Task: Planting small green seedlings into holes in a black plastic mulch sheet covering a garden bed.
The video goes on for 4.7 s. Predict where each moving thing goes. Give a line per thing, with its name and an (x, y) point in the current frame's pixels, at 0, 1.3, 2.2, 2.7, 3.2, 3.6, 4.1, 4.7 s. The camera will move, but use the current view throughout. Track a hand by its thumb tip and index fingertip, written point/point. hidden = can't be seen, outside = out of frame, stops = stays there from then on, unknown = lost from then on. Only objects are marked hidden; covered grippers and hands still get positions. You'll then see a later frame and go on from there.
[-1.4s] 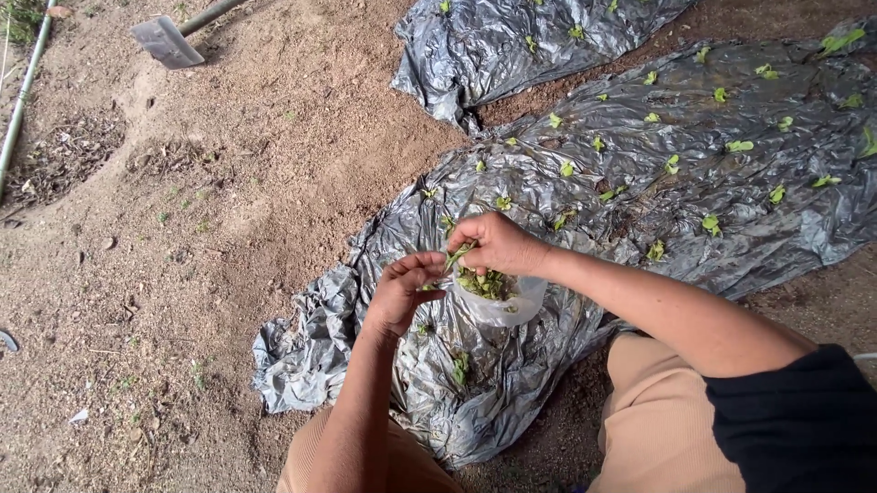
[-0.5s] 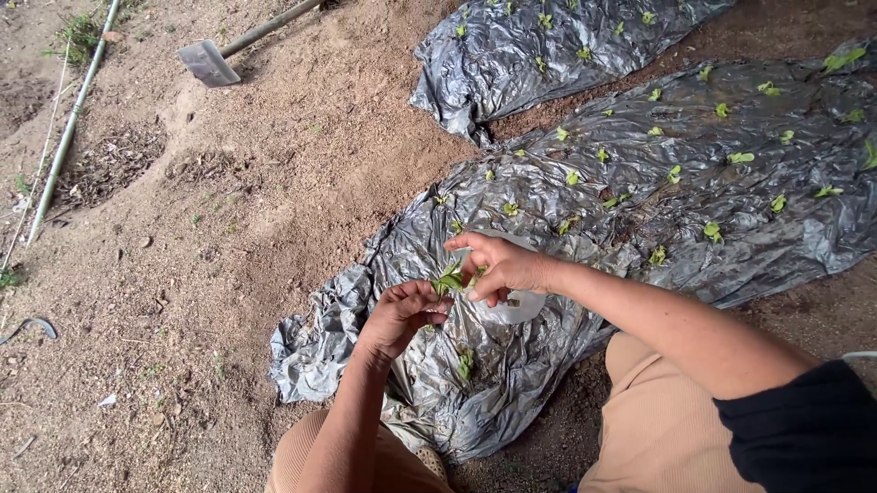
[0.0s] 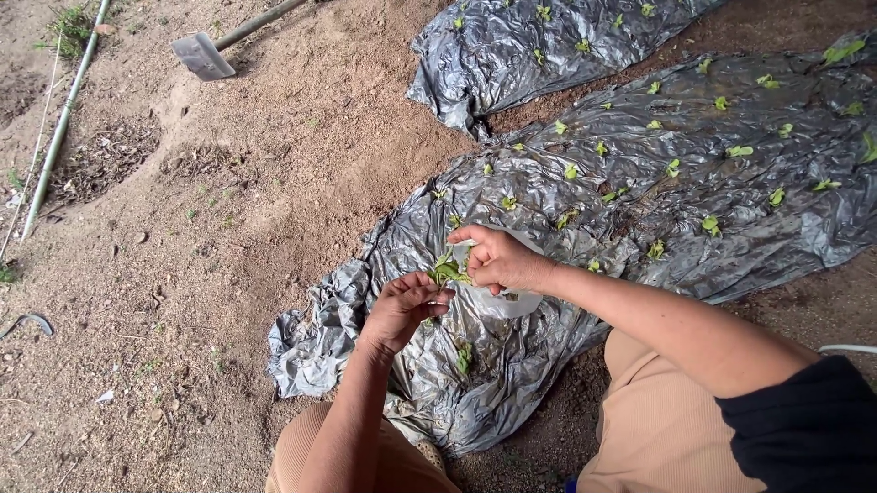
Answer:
green seedling with long leaves: (447, 271) (441, 256) (518, 282) (473, 265) (473, 257) (453, 288) (413, 310) (396, 321)
left hand: (437, 286)/(437, 285) (447, 275)/(447, 280) (521, 311)/(514, 306) (491, 294)/(488, 289) (489, 277)/(481, 250) (466, 305)/(461, 294) (424, 321)/(422, 316) (407, 323)/(405, 326)
right hand: (478, 282)/(450, 241) (472, 296)/(479, 304) (534, 261)/(520, 260) (475, 271)/(473, 270) (476, 262)/(466, 261) (458, 291)/(451, 287) (425, 315)/(412, 289) (445, 333)/(427, 313)

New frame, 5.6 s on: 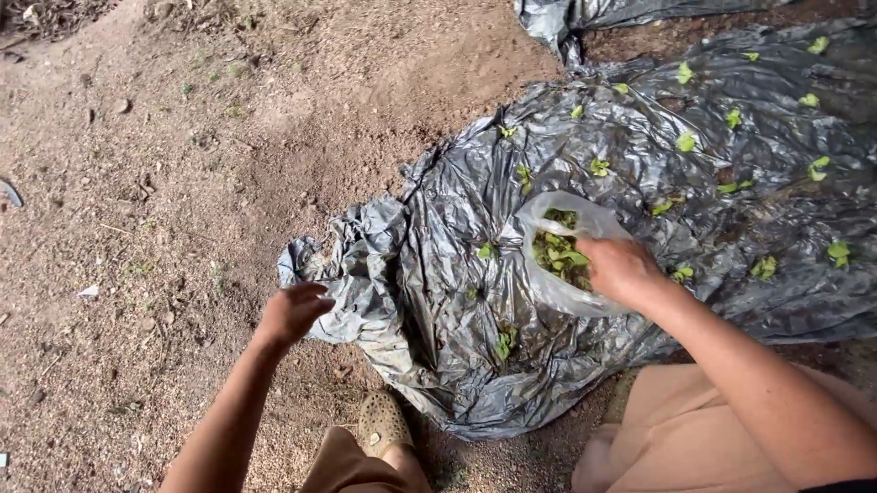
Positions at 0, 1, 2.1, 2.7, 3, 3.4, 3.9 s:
left hand: (341, 303)/(331, 290) (331, 297)/(332, 315) (334, 283)/(344, 287) (317, 268)/(314, 268) (325, 275)/(296, 246) (384, 326)/(357, 286) (374, 307)/(358, 279)
right hand: (591, 276)/(577, 252) (571, 306)/(552, 278) (403, 232)/(396, 220) (382, 200)/(375, 197) (378, 219)/(375, 195) (433, 193)/(416, 167) (405, 183)/(395, 162)

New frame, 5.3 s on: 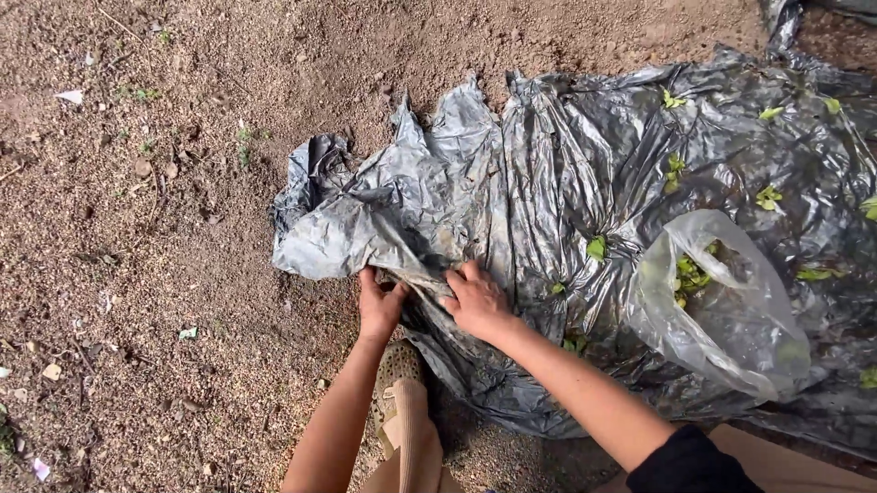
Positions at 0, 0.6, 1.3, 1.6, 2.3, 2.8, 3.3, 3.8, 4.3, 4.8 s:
small green seedling: hidden hidden hidden hidden hidden hidden hidden hidden (693, 337) (555, 358)
left hand: (403, 285)/(379, 264) (371, 330)/(347, 322) (412, 295)/(396, 237) (415, 296)/(403, 244) outside/(597, 421) (520, 476)/(526, 465) outside/(541, 446) outside/(528, 447) (589, 474)/(593, 462) (580, 385)/(562, 382)
right hand: (444, 303)/(448, 278) (449, 261)/(438, 231) (474, 215)/(459, 188) (504, 196)/(495, 163) (725, 327)/(740, 352) (694, 373)/(676, 363) (689, 341)/(679, 312) (697, 341)/(678, 326) (695, 360)/(705, 365) (572, 372)/(574, 336)

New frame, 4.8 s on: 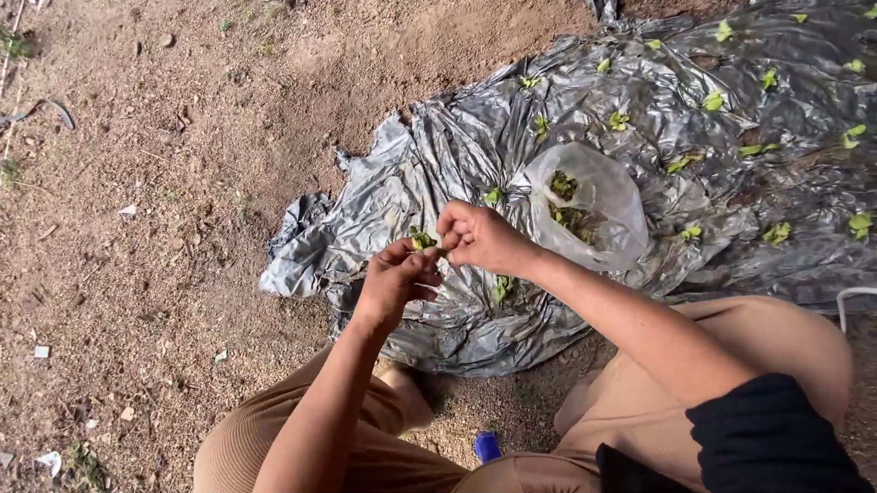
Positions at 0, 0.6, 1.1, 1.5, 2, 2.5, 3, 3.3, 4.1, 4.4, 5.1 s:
small green seedling: (423, 242) (399, 236) (326, 234) (373, 278) (374, 295) (379, 279) (380, 280) (381, 279) (403, 278) (414, 269) (423, 271)
left hand: (432, 247)/(429, 255) (415, 242)/(409, 247) (347, 242)/(344, 240) (384, 278)/(373, 289) (383, 292)/(377, 298) (391, 281)/(392, 279) (392, 284)/(392, 279) (392, 284)/(393, 278) (413, 280)/(406, 280) (421, 274)/(418, 274) (428, 275)/(421, 271)
right hand: (450, 257)/(441, 229) (449, 255)/(437, 220) (468, 296)/(449, 283) (441, 307)/(424, 291) (431, 268)/(419, 261) (431, 289)/(407, 275) (421, 278)/(413, 268) (420, 293)/(415, 289) (455, 281)/(440, 264) (459, 290)/(444, 274) (451, 284)/(437, 276)

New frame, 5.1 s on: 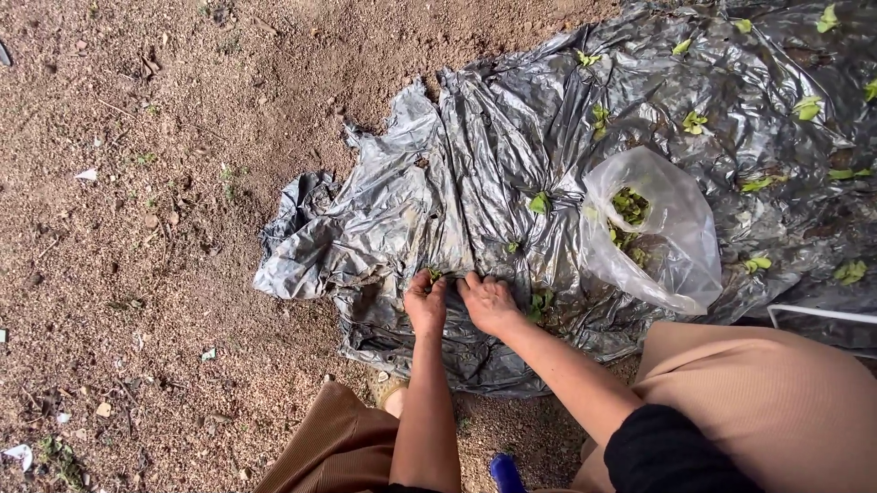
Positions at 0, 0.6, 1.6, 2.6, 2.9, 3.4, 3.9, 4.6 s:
small green seedling: (437, 275) (443, 275) (446, 276) (442, 277) (448, 281) (459, 289) stops
left hand: (442, 278)/(434, 272) (449, 280)/(440, 278) (455, 290)/(442, 277) (438, 288)/(408, 259) (511, 254)/(491, 195) (532, 445)/(557, 395) (558, 455)/(549, 389) (571, 457)/(562, 386)
right hand: (471, 295)/(454, 282) (475, 299)/(462, 282) (482, 308)/(464, 291) (499, 245)/(511, 238) (649, 210)/(647, 221) (657, 243)/(634, 222) (657, 197)/(644, 168) (663, 215)/(621, 188)

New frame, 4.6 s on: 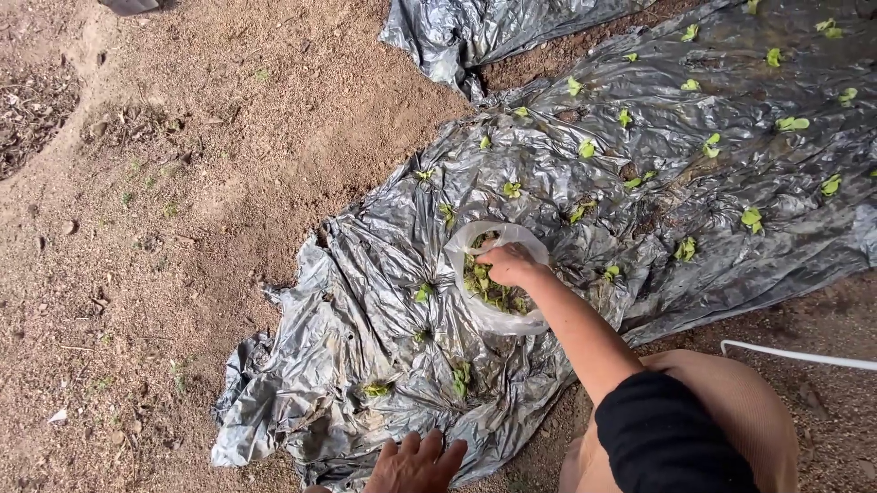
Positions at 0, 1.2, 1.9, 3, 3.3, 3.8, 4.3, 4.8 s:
small green seedling: hidden hidden hidden (389, 354) (371, 359) (310, 336) (324, 302) (331, 304)
left hand: outside/(462, 445) outside/(461, 442) outside/(452, 443) (400, 370)/(387, 336) (400, 374)/(384, 363) (339, 341)/(339, 336) (340, 313)/(342, 314) (342, 312)/(350, 315)
right hand: (509, 265)/(474, 256) (507, 255)/(484, 239) (497, 263)/(475, 242) (383, 337)/(380, 342) (369, 350)/(365, 351) (383, 281)/(371, 262) (381, 336)/(376, 326) (380, 334)/(358, 328)

